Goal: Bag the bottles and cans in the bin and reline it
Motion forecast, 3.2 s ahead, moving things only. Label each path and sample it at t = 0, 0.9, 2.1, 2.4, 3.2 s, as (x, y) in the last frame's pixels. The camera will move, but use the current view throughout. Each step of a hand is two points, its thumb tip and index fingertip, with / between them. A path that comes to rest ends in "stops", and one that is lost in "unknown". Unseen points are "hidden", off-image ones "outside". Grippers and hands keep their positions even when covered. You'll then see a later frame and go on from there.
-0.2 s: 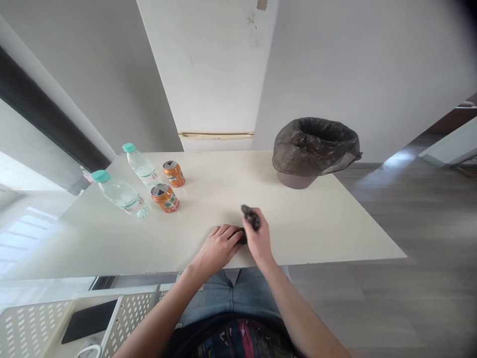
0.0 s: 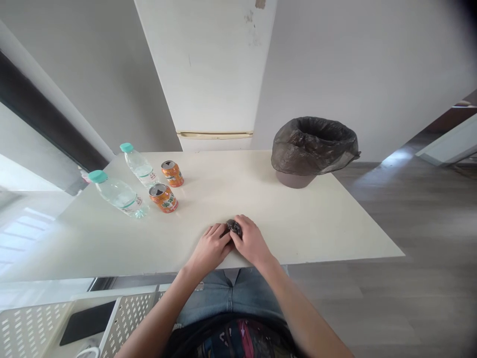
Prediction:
folded black spare trash bag: (234, 229) (224, 236) (315, 218) (320, 216) (337, 219)
left hand: (231, 242)/(233, 240) (207, 235)/(214, 229) stops
right hand: (234, 230)/(232, 228) (219, 237)/(214, 221) (313, 220)/(301, 206) (315, 216)/(308, 203) (310, 146)/(309, 136)

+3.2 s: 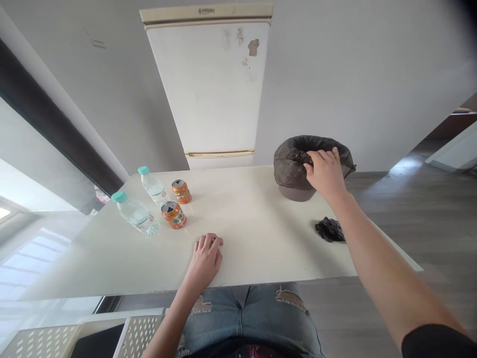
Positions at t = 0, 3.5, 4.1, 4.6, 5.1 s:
mauve plastic waste bin: (301, 179) (245, 199) stops
translucent black bin liner: (303, 164) (248, 193) stops
clear plastic bottle with teal cap: (136, 214) (136, 218) (118, 199) (183, 184) (256, 167)
left hand: (214, 251)/(222, 246) (146, 179)/(133, 173) (110, 176)/(105, 178) unknown

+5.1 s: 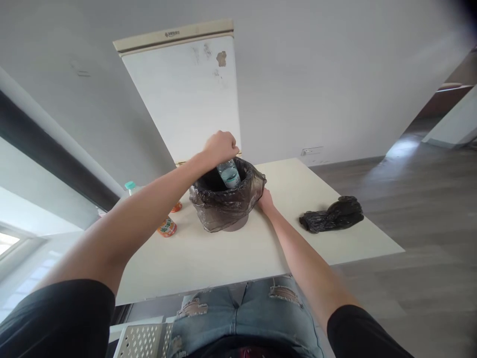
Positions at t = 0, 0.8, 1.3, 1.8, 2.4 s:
clear plastic bottle with teal cap: (228, 172) (212, 188) stops
clear plastic bottle with teal cap: (132, 190) (132, 190) (142, 202) (135, 139) (231, 173)
left hand: (232, 149)/(230, 154) (185, 134)/(180, 139) (155, 176)/(144, 182) (113, 109)/(109, 114) (230, 154)/(219, 161)

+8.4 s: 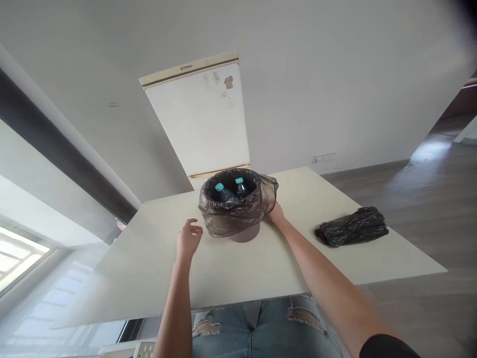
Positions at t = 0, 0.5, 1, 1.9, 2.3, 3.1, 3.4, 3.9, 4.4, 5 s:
translucent black bin liner: (236, 206) (233, 204) (233, 192) (232, 186) (231, 185) (228, 182) (231, 186) (233, 186) stops
left hand: (201, 228)/(198, 221) (190, 218)/(191, 218) (170, 199)/(173, 198) (162, 191)/(164, 196) (170, 183)/(191, 190) (178, 173)/(180, 167) (166, 193)/(170, 188) (188, 180)/(192, 174) (184, 162)/(188, 171) (224, 179)/(229, 174)

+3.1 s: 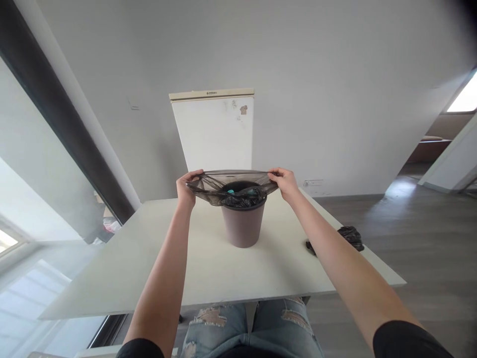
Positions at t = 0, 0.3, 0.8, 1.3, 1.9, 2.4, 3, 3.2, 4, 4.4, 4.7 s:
translucent black bin liner: (237, 191) (239, 194) (242, 194) (243, 194) (244, 196) (245, 197) (241, 195) stops
left hand: (200, 177)/(201, 172) (186, 193)/(189, 189) (211, 183)/(212, 180) (210, 169)/(211, 176) (242, 187)/(246, 183) (245, 190)/(248, 185) (235, 180)/(238, 176) (238, 181)/(239, 181) (240, 180)/(238, 180) (225, 187)/(225, 184) (220, 187)/(221, 185)
right hand: (267, 175)/(270, 173) (284, 179)/(285, 179) (273, 182)/(267, 180) (274, 166)/(273, 175) (247, 184)/(246, 187) (243, 189)/(241, 186) (246, 186)/(243, 190) (247, 188)/(240, 183) (247, 186)/(247, 191) (260, 190)/(262, 197) (262, 190)/(264, 197)

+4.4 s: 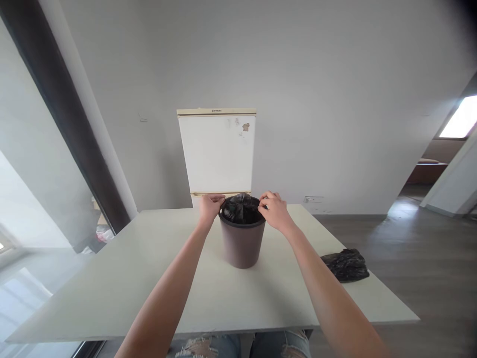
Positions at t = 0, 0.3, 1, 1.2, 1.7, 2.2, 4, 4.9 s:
folded black spare trash bag: (344, 266) (344, 266) (344, 266) (344, 266) (344, 266) (344, 266) (313, 264) (240, 279)
translucent black bin liner: (241, 210) (241, 210) (240, 207) (241, 199) (293, 167) (367, 227) (438, 317) (329, 257)
left hand: (225, 201)/(225, 198) (220, 201)/(221, 199) (207, 211)/(207, 218) (205, 224)/(199, 238) (201, 237)/(193, 248) (204, 245)/(196, 253) (308, 287)/(311, 284) (225, 281)/(228, 284)
right hand: (260, 206)/(261, 214) (261, 206)/(263, 214) (239, 187)/(244, 193) (246, 169)/(250, 177) (356, 109)/(350, 127) (474, 207)/(449, 216) outside (378, 252)/(377, 257)

